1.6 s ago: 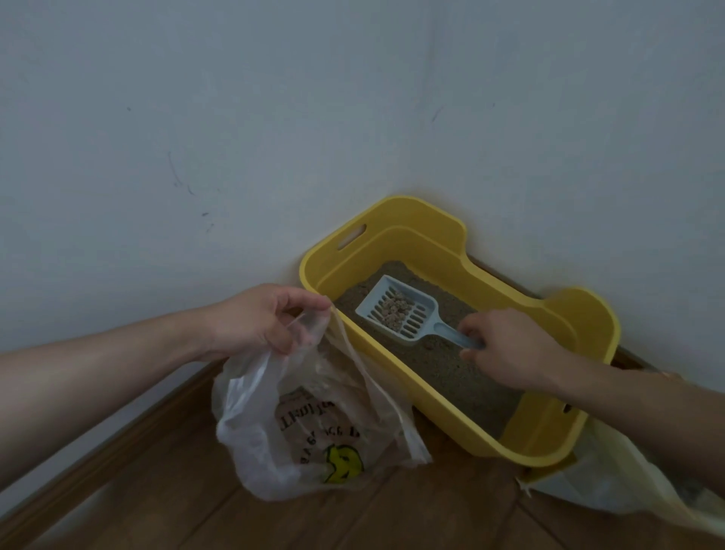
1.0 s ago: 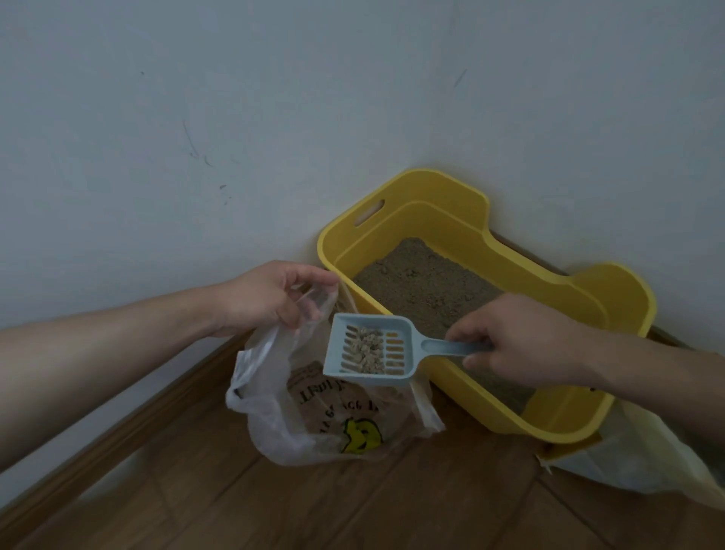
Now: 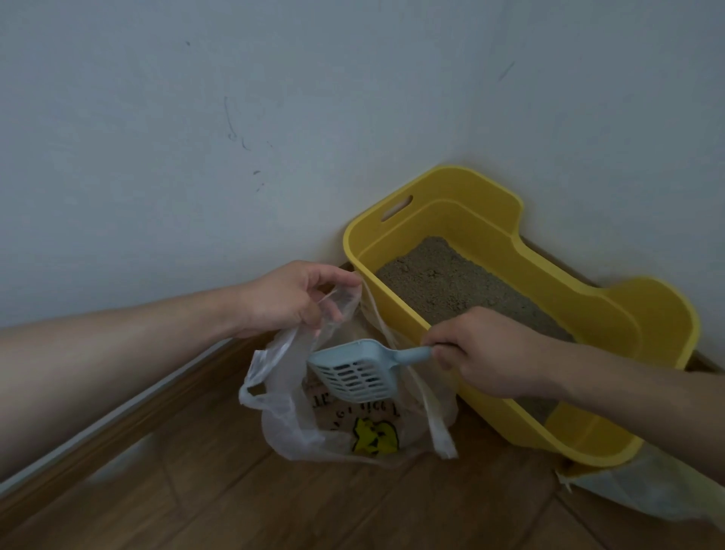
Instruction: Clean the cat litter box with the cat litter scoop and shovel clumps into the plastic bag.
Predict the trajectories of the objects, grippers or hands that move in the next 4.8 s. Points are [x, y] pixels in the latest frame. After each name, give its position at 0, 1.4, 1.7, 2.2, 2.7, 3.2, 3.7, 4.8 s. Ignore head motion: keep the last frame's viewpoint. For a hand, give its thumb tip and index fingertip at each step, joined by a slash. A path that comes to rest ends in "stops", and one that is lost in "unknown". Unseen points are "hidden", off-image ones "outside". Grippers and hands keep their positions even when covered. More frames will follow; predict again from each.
light blue litter scoop: [367, 366] [471, 318] [527, 320] [550, 355] [519, 343] [479, 317] [438, 291] [439, 276]
translucent plastic bag with yellow print: [343, 406] [354, 381] [366, 379] [371, 377] [370, 376] [372, 375] [369, 372] [366, 373]
left hand: [319, 334]/[366, 285] [329, 317]/[369, 277] [345, 316]/[387, 276] [357, 318]/[400, 277] [356, 318]/[398, 276] [358, 319]/[399, 275] [353, 318]/[394, 277] [345, 316]/[386, 272]
right hand: [429, 344]/[443, 366] [543, 331]/[541, 317] [597, 333]/[589, 348] [594, 361]/[606, 379] [559, 360]/[558, 368] [515, 331]/[510, 335] [470, 306]/[464, 309] [476, 302]/[474, 301]

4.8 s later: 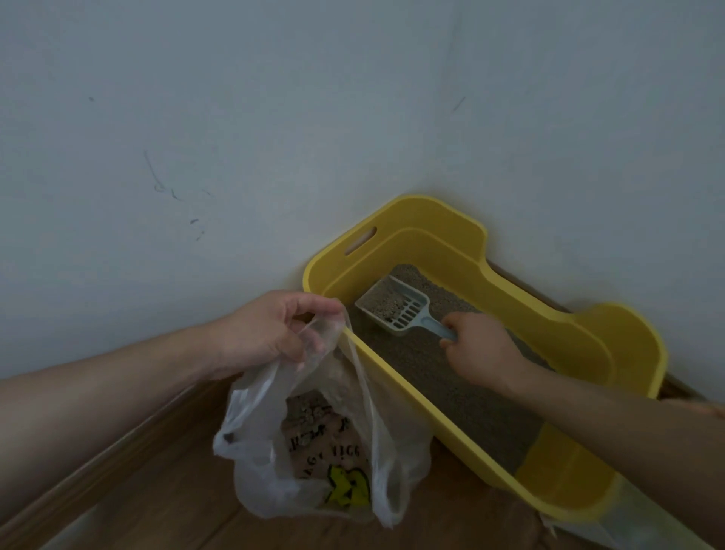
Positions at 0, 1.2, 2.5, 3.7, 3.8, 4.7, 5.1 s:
light blue litter scoop: [406, 310] [398, 350] [324, 414] [379, 406] [373, 415] [305, 405] [309, 401]
translucent plastic bag with yellow print: [324, 429] [311, 439] [301, 461] [312, 448] [308, 454] [298, 455] [296, 463]
left hand: [301, 366]/[344, 315] [266, 373]/[313, 321] [254, 382]/[298, 323] [288, 368]/[332, 312] [285, 368]/[329, 313] [247, 378]/[299, 324] [256, 379]/[299, 320]
right hand: [445, 336]/[442, 334] [466, 373]/[449, 362] [396, 394]/[409, 422] [453, 401]/[443, 397] [446, 401]/[434, 401] [380, 378]/[384, 402] [380, 377]/[387, 401]

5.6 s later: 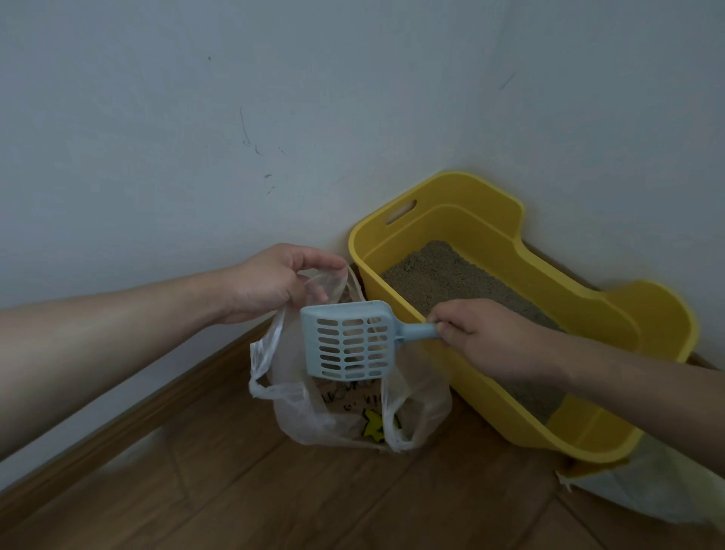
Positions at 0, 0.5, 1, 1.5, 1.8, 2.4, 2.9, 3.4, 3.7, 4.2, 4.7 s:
light blue litter scoop: [366, 338] [406, 352] [465, 304] [547, 330] [549, 336] [516, 313] [463, 283] [446, 269] [444, 269] [436, 277] [429, 281]
translucent plastic bag with yellow print: [349, 386] [353, 386] [370, 374] [376, 373] [380, 372] [380, 365] [380, 360] stops
left hand: [305, 312]/[347, 271] [320, 314]/[363, 271] [346, 308]/[386, 269] [379, 309]/[412, 269] [386, 310]/[417, 271] [384, 305]/[414, 268] stops
right hand: [432, 321]/[435, 341] [476, 325]/[453, 325] [534, 330]/[520, 316] [614, 344]/[621, 358] [603, 340]/[616, 354] [556, 320]/[564, 332] [493, 296]/[494, 298] [480, 278]/[475, 282] [478, 283]/[466, 285] [473, 289]/[461, 288] [460, 300]/[450, 294]

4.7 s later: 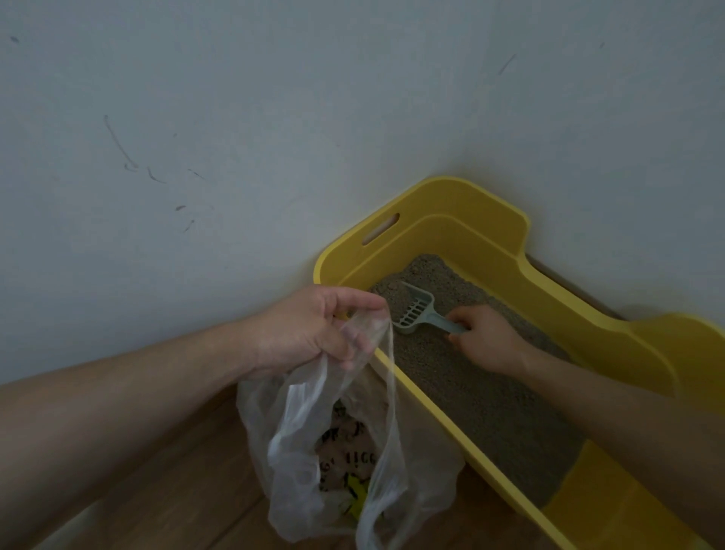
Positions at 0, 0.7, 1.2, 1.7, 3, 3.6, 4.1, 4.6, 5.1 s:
light blue litter scoop: [417, 310] [407, 318] [410, 308] [443, 304] [435, 290] [420, 301] [411, 332] [358, 433] [336, 440]
translucent plastic bag with yellow print: [348, 440] [345, 439] [345, 440] [343, 439] [342, 441] [312, 464] [317, 467] [313, 498] [307, 497]
left hand: [349, 367]/[389, 311] [340, 364]/[379, 309] [338, 364]/[378, 310] [338, 366]/[380, 310] [329, 370]/[373, 311] [263, 382]/[324, 313] [253, 394]/[308, 320] [260, 394]/[312, 324] [259, 402]/[312, 331]
right hand: [453, 333]/[442, 324] [438, 343]/[429, 335] [445, 337]/[437, 325] [488, 333]/[479, 334] [477, 322]/[467, 311] [483, 337]/[464, 324] [493, 371]/[471, 360] [453, 431]/[416, 418] [415, 406]/[388, 395]

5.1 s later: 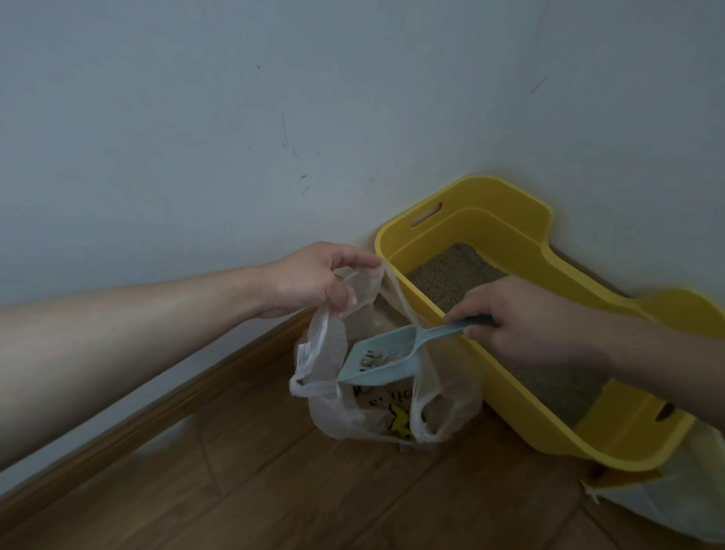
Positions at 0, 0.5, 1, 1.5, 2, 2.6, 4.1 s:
light blue litter scoop: [399, 350] [398, 339] [405, 339] [423, 321] [471, 274] [470, 264] [458, 285]
translucent plastic bag with yellow print: [381, 381] [380, 380] [381, 383] [383, 368] [385, 369] [392, 353] [377, 373]
left hand: [349, 312]/[386, 269] [345, 310]/[382, 269] [344, 309]/[381, 269] [346, 304]/[381, 264] [349, 309]/[385, 270] [370, 295]/[405, 259] [350, 326]/[387, 271]
right hand: [460, 326]/[438, 322] [462, 317]/[443, 325] [468, 315]/[449, 328] [497, 313]/[482, 319] [527, 306]/[512, 299] [489, 299]/[490, 295] [433, 317]/[444, 266]

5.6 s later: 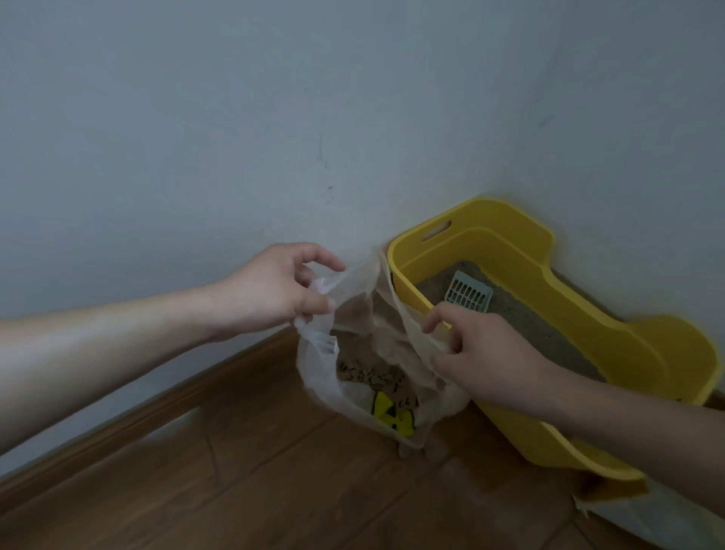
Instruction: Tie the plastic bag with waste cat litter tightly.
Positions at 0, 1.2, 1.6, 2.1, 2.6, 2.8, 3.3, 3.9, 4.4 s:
translucent plastic bag with yellow print: [377, 357] [391, 340] [410, 351] [411, 355] [417, 355] [423, 351] [425, 360] [416, 342] [415, 349]
left hand: [332, 305]/[345, 273] [404, 254]/[418, 240] [413, 252]/[405, 246] [418, 270]/[425, 239] [424, 281]/[416, 265] [435, 262]/[419, 262] [431, 313]/[401, 289] [429, 268]/[410, 261] [417, 271]/[399, 265]
right hand: [430, 350]/[421, 334] [411, 230]/[407, 249] [401, 254]/[400, 256] [408, 265]/[407, 280] [418, 267]/[416, 262] [425, 254]/[424, 257] [418, 247]/[419, 258] [424, 262]/[409, 277] [427, 282]/[425, 295]

